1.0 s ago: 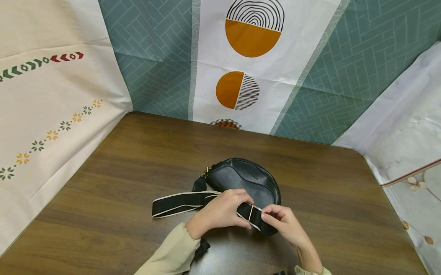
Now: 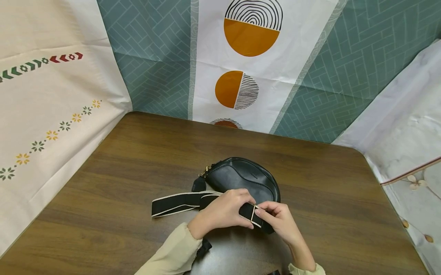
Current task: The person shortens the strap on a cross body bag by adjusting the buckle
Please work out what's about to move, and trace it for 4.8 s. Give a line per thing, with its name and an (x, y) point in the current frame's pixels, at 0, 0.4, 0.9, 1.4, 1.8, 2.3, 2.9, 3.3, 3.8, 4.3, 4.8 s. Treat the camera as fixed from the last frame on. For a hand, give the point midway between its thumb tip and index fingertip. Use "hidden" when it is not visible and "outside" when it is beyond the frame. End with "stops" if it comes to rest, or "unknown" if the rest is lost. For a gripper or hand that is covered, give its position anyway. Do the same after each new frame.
left hand: (253, 218) (251, 218) (254, 219) (256, 221) (257, 221) (245, 208) (216, 204) (208, 206) (205, 208) (208, 209) (211, 202)
right hand: (254, 214) (261, 213) (258, 214) (258, 209) (256, 210) (252, 214) (259, 212) (261, 213) (261, 213) (264, 215) (266, 217)

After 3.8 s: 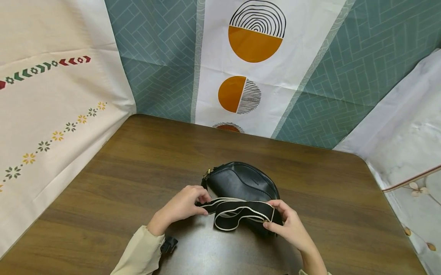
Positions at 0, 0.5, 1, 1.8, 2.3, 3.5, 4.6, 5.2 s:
left hand: (206, 210) (209, 212) (213, 204) (212, 206) (206, 206) (177, 199) (160, 194) (174, 194)
right hand: (263, 216) (265, 219) (267, 221) (267, 221) (268, 222) (278, 222) (282, 222) (279, 218)

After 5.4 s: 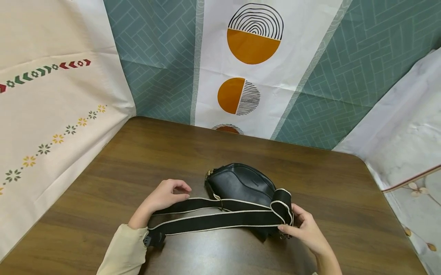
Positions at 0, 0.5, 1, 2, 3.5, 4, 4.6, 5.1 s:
left hand: (187, 195) (211, 198) (236, 210) (257, 223) (214, 210) (200, 210) (198, 208) (221, 201)
right hand: (277, 219) (277, 219) (277, 218) (275, 217) (285, 219) (287, 219) (287, 223) (285, 232)

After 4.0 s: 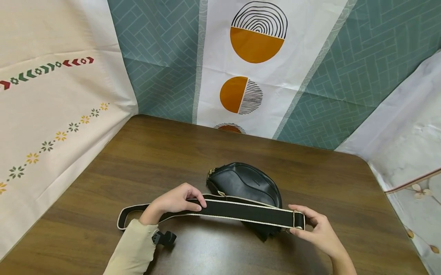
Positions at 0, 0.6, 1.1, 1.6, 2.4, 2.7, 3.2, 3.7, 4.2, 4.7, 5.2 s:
black crossbody bag with strap: (245, 187) (244, 187) (247, 190) (249, 193) (258, 198) (260, 199) (261, 198) (261, 195) (257, 190) stops
left hand: (201, 209) (200, 207) (223, 200) (227, 209) (203, 204) (198, 202) (189, 197) (189, 195) (186, 184) (196, 201) (190, 210)
right hand: (289, 219) (289, 223) (286, 232) (286, 243) (310, 241) (315, 240) (320, 235) (314, 228) (314, 224) (305, 228) (308, 237)

